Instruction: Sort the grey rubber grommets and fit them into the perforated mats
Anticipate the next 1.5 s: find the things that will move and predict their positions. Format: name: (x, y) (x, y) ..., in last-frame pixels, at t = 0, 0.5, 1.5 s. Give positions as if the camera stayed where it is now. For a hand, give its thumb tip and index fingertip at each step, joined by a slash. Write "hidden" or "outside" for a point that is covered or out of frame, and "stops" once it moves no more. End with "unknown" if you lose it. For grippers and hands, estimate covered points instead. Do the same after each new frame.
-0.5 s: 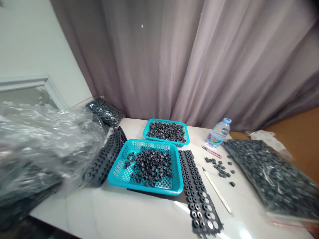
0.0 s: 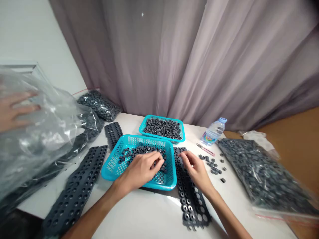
large clear plastic bag of mats: (42, 143) (34, 143) (34, 143)
long dark perforated rubber mat: (78, 188) (86, 177) (102, 142)
left hand: (163, 161)/(161, 166) (172, 163)/(167, 167) (130, 137)/(127, 139)
right hand: (183, 155)/(180, 159) (175, 162)/(173, 160) (186, 160)/(190, 159)

